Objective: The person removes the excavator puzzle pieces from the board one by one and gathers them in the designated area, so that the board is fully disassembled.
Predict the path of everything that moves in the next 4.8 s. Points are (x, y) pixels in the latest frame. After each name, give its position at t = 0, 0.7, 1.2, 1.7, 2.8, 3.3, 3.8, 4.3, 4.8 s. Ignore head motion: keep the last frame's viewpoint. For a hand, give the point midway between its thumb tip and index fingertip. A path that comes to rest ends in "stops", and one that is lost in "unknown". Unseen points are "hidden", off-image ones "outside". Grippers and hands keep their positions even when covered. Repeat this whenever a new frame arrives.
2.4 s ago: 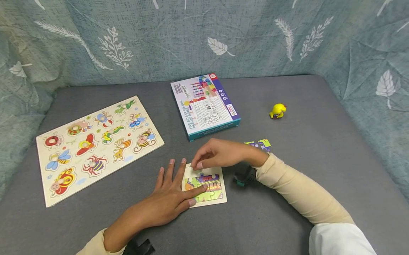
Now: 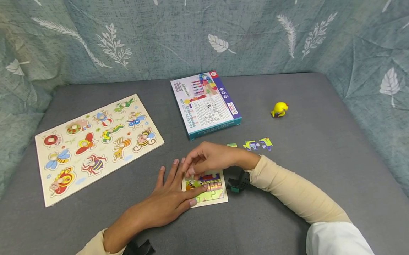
green and orange puzzle piece: (192, 183) (193, 182) (194, 182) (200, 175) (227, 160) (231, 164) stops
right hand: (180, 171) (185, 177) (186, 175) (192, 168) (216, 154) (220, 157) (222, 159) (221, 154) (217, 151)

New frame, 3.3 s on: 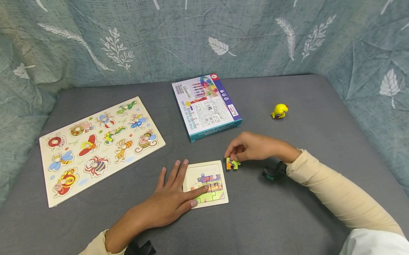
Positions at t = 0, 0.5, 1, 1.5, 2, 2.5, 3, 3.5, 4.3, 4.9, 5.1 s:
right hand: (221, 158) (222, 160) (222, 155) (218, 152) (210, 153) (202, 157) (197, 164) (195, 165) (192, 166) stops

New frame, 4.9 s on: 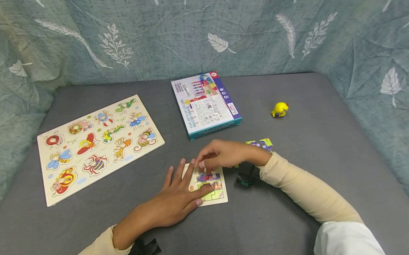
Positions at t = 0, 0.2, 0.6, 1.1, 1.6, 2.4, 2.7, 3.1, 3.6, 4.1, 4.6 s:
purple center puzzle piece: (204, 178) (204, 179) (205, 179) (204, 178) (205, 174) (217, 168) (223, 166) (233, 164) (241, 162) (246, 163) (246, 162)
right hand: (191, 165) (191, 166) (194, 170) (194, 176) (194, 167) (205, 161) (212, 159) (219, 157) (229, 155) (234, 157) (234, 154)

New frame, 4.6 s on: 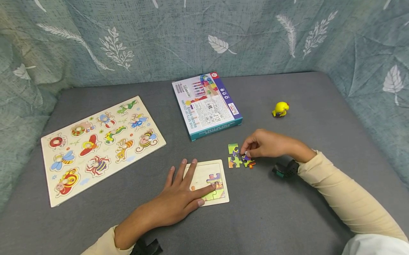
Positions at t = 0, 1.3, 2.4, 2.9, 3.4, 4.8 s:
right hand: (235, 154) (238, 150) (222, 152) (212, 157) (206, 162) (203, 169)

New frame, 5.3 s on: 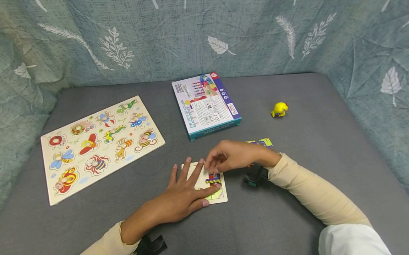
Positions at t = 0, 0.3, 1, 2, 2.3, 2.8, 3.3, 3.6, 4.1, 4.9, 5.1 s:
red and purple striped puzzle piece: (213, 179) (214, 179) (214, 180) (214, 177) (218, 173) (229, 163) (237, 158) (242, 155) (249, 152) (262, 158) (262, 157)
right hand: (203, 169) (202, 170) (201, 170) (204, 171) (208, 167) (217, 158) (225, 153) (231, 150) (239, 147) (250, 153) (249, 152)

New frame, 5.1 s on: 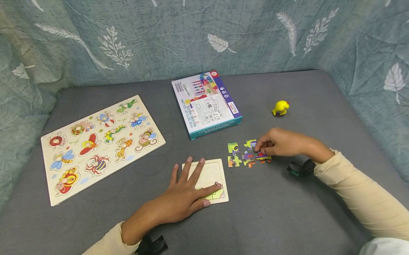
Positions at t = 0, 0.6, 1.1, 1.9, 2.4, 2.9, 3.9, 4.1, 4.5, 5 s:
right hand: (250, 151) (252, 147) (251, 143) (238, 142) (228, 145) (218, 148) (196, 174) (195, 175) (187, 180) (185, 180)

